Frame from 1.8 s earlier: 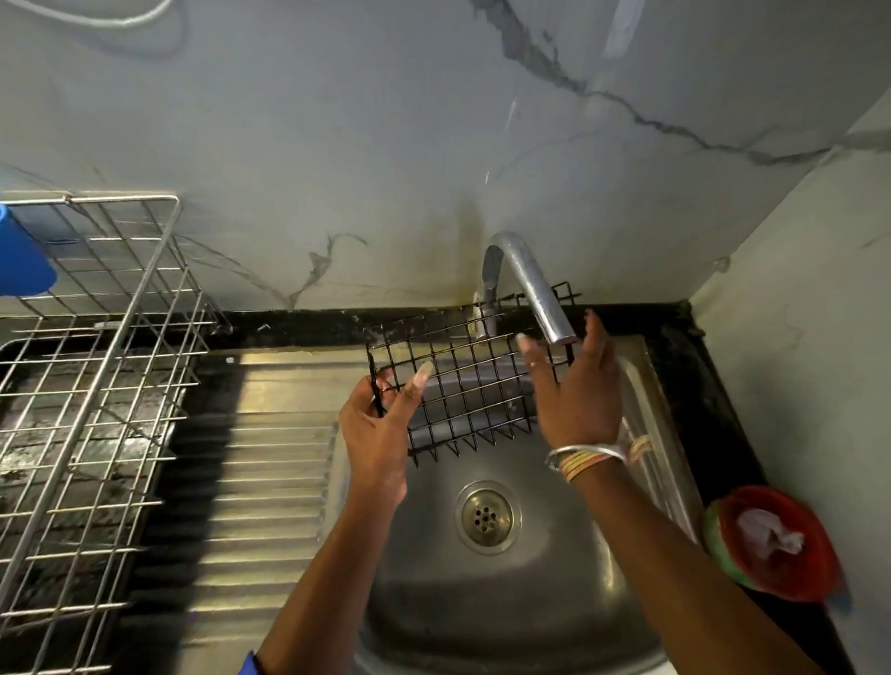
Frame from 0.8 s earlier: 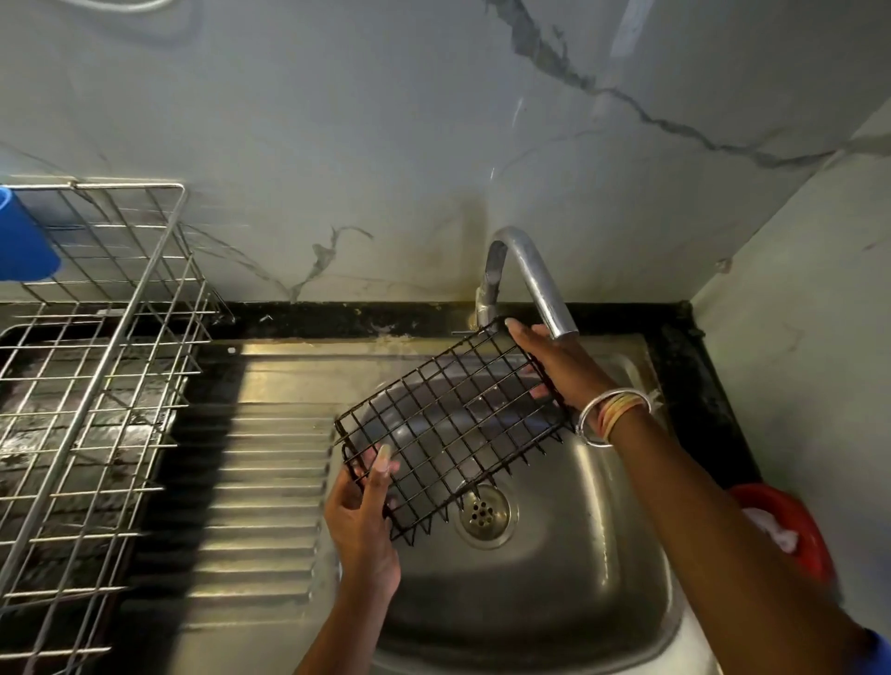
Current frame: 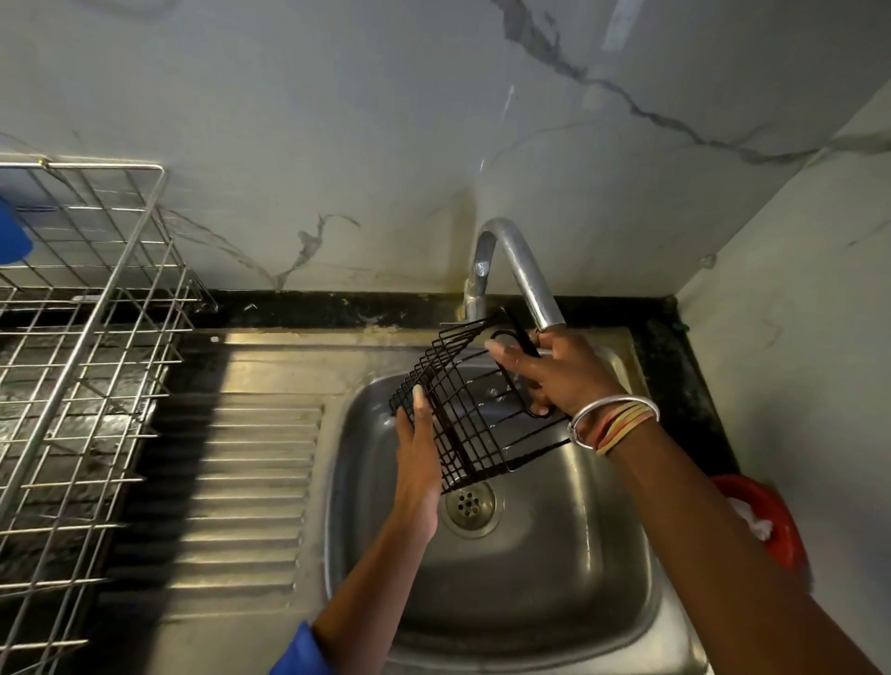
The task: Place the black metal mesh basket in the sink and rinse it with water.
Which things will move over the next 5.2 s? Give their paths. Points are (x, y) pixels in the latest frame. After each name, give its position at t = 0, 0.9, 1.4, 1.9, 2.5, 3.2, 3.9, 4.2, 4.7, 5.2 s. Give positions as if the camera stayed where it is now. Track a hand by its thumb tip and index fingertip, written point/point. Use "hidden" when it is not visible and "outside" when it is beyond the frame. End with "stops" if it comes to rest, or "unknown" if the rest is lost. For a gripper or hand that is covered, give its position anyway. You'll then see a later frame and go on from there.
black wire mesh basket: (476, 404) (476, 415) (496, 435) (547, 489) (552, 486) (573, 499) (590, 502) (530, 451) (479, 439) (464, 424)
left hand: (423, 387)/(408, 393) (500, 394)/(448, 353) (496, 445)/(467, 377) (475, 432)/(487, 404) (483, 415)/(498, 402) (487, 420)/(493, 427) (502, 418)/(504, 431) (437, 390)/(441, 403) (427, 374)/(423, 386) (440, 366)/(415, 345)
right hand: (488, 346)/(509, 348) (502, 332)/(470, 348) (489, 351)/(475, 347) (477, 365)/(465, 359) (487, 353)/(486, 352) (499, 362)/(494, 355) (512, 365)/(509, 360) (518, 378)/(515, 370) (472, 362)/(481, 366) (510, 396)/(517, 395)

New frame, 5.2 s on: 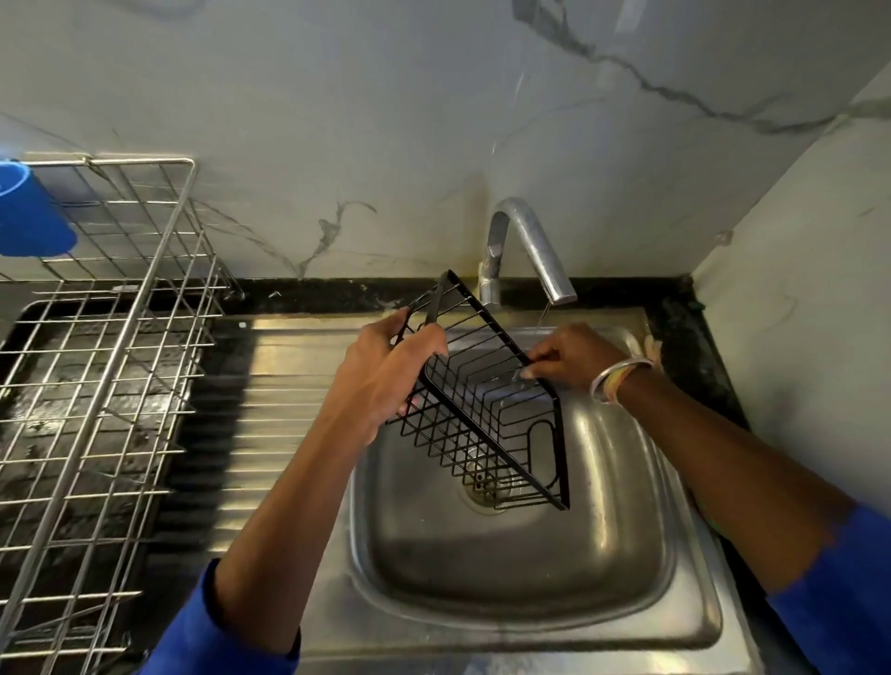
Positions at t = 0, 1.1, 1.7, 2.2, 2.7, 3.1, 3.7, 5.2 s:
black wire mesh basket: (480, 397) (430, 345) (449, 351) (442, 371) (425, 347) (472, 379) (450, 348) (461, 326)
left hand: (456, 336)/(432, 321) (418, 396)/(344, 289) (445, 407)/(340, 321) (435, 425)/(372, 400) (397, 416)/(349, 390) (495, 479)/(397, 437) (487, 448)/(405, 414) (517, 421)/(440, 407)
right hand: (525, 372)/(532, 372) (494, 371)/(485, 374) (515, 378)/(508, 384) (520, 334)/(514, 329) (490, 352)/(484, 345) (538, 328)/(539, 318) (505, 347)/(509, 340) (515, 353)/(515, 340)

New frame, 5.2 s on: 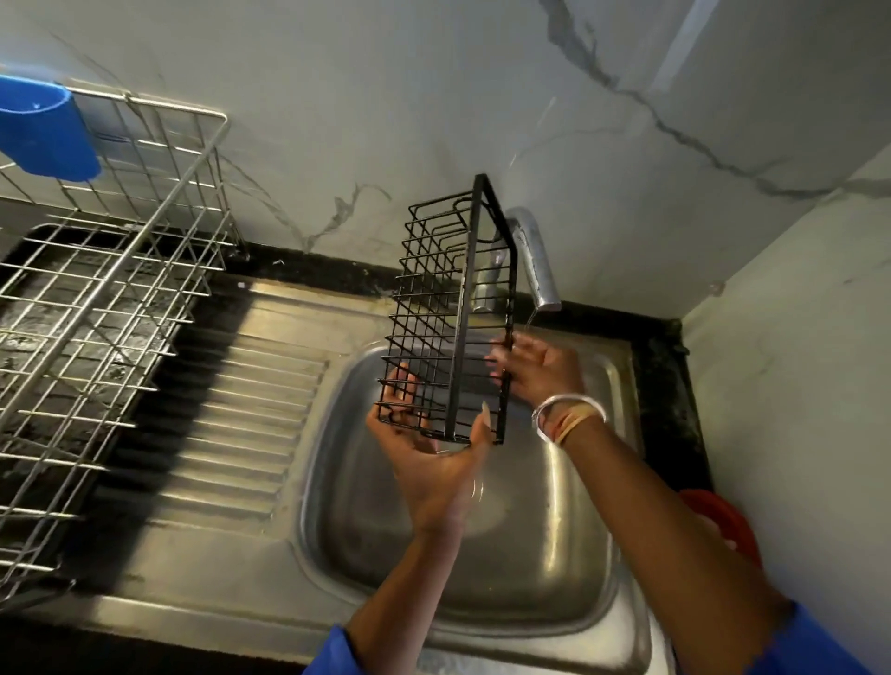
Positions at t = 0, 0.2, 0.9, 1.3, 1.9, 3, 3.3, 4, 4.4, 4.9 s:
black wire mesh basket: (448, 317) (444, 339) (462, 401) (457, 407) (510, 417) (487, 405) (509, 408) (518, 405) (520, 397) (528, 390)
left hand: (484, 417)/(412, 389) (479, 422)/(397, 391) (478, 488)/(412, 457) (430, 463)/(399, 451) (428, 424)/(434, 428) (404, 384)/(413, 387) (424, 373)/(429, 379) (441, 363)/(449, 373) (441, 360)/(470, 377) (451, 351)/(479, 364)
right hand: (496, 355)/(499, 343) (474, 432)/(478, 404) (491, 401)/(486, 371) (508, 408)/(515, 388) (452, 399)/(482, 347) (529, 397)/(507, 388) (519, 388)/(500, 378) (488, 374)/(472, 368) (492, 361)/(474, 356) (509, 357)/(491, 351)

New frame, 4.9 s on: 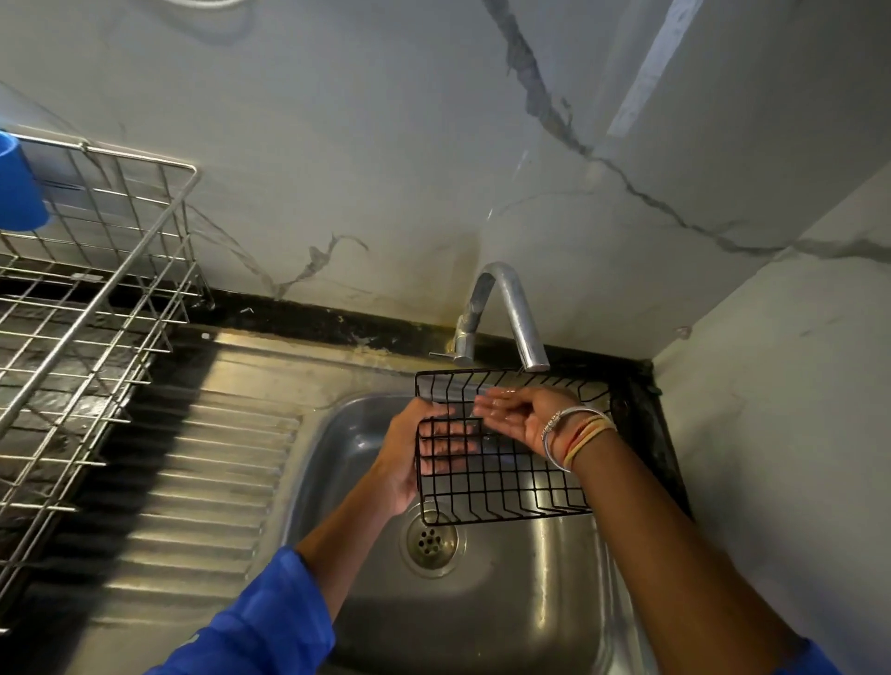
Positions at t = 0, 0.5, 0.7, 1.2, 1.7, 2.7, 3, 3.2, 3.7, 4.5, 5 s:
black wire mesh basket: (515, 445) (518, 445) (526, 446) (512, 441) (510, 437) (583, 463) (573, 483) (563, 486) (561, 489) (581, 466) (573, 461)
left hand: (435, 408)/(463, 418) (440, 408)/(466, 422) (454, 402)/(475, 419) (440, 396)/(459, 410) (414, 390)/(443, 398) (494, 408)/(492, 408) (484, 407)/(488, 404) (483, 391)/(490, 392) (483, 385)/(497, 382) (501, 400)/(497, 394) (501, 450)/(501, 430)
right hand: (495, 412)/(476, 404) (501, 423)/(479, 415) (483, 435)/(463, 425) (492, 431)/(477, 430) (602, 396)/(615, 361) (652, 466)/(706, 441) (642, 482)/(687, 438) (630, 479)/(684, 438) (633, 486)/(683, 447) (633, 473)/(732, 434) (450, 638)/(530, 602)

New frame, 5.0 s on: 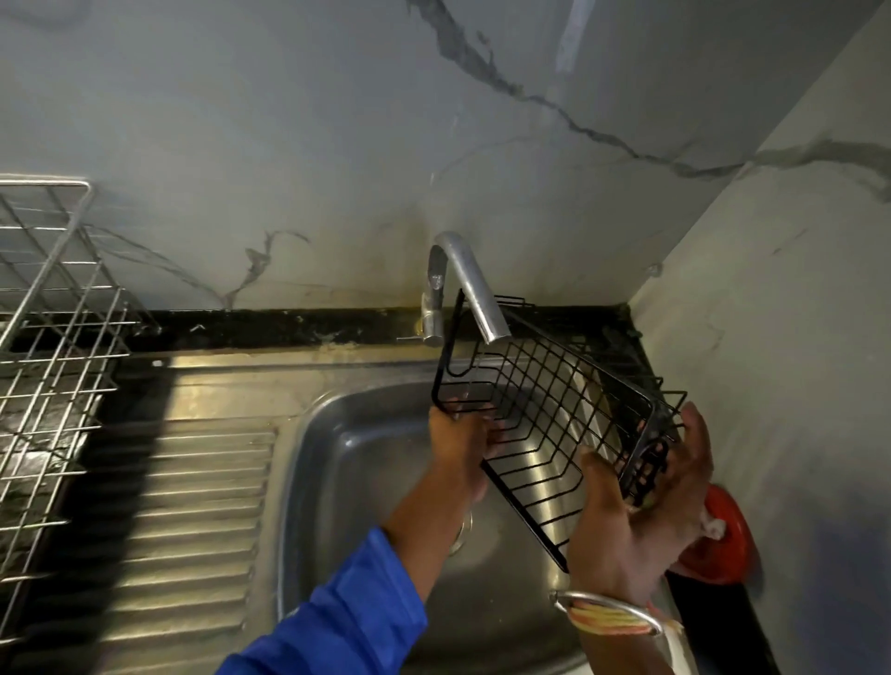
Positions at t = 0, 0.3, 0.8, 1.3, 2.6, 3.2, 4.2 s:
black wire mesh basket: (557, 425) (534, 426) (499, 427) (465, 410) (484, 388) (479, 399) (490, 425)

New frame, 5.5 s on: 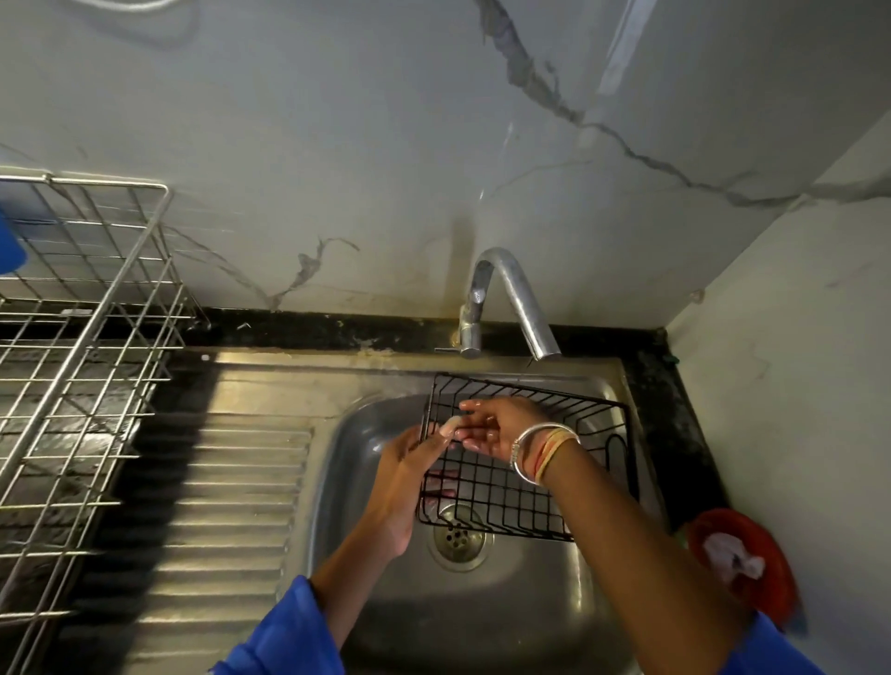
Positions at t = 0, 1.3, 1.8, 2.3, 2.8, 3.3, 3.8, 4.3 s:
black wire mesh basket: (529, 458) (505, 425) (511, 439) (502, 435) (495, 425) (451, 429) (437, 430) (522, 421)
left hand: (453, 428)/(457, 435) (431, 402)/(422, 381) (444, 413)/(430, 388) (434, 411)/(424, 391) (421, 404)/(412, 385) (398, 402)/(383, 391) (369, 411)/(365, 406) (428, 404)/(467, 426)
right hand: (476, 420)/(464, 418) (499, 437)/(483, 443) (493, 404)/(475, 391) (507, 434)/(487, 432) (518, 410)/(501, 408) (512, 407)/(501, 416) (505, 391)/(497, 403) (500, 393)/(488, 384)

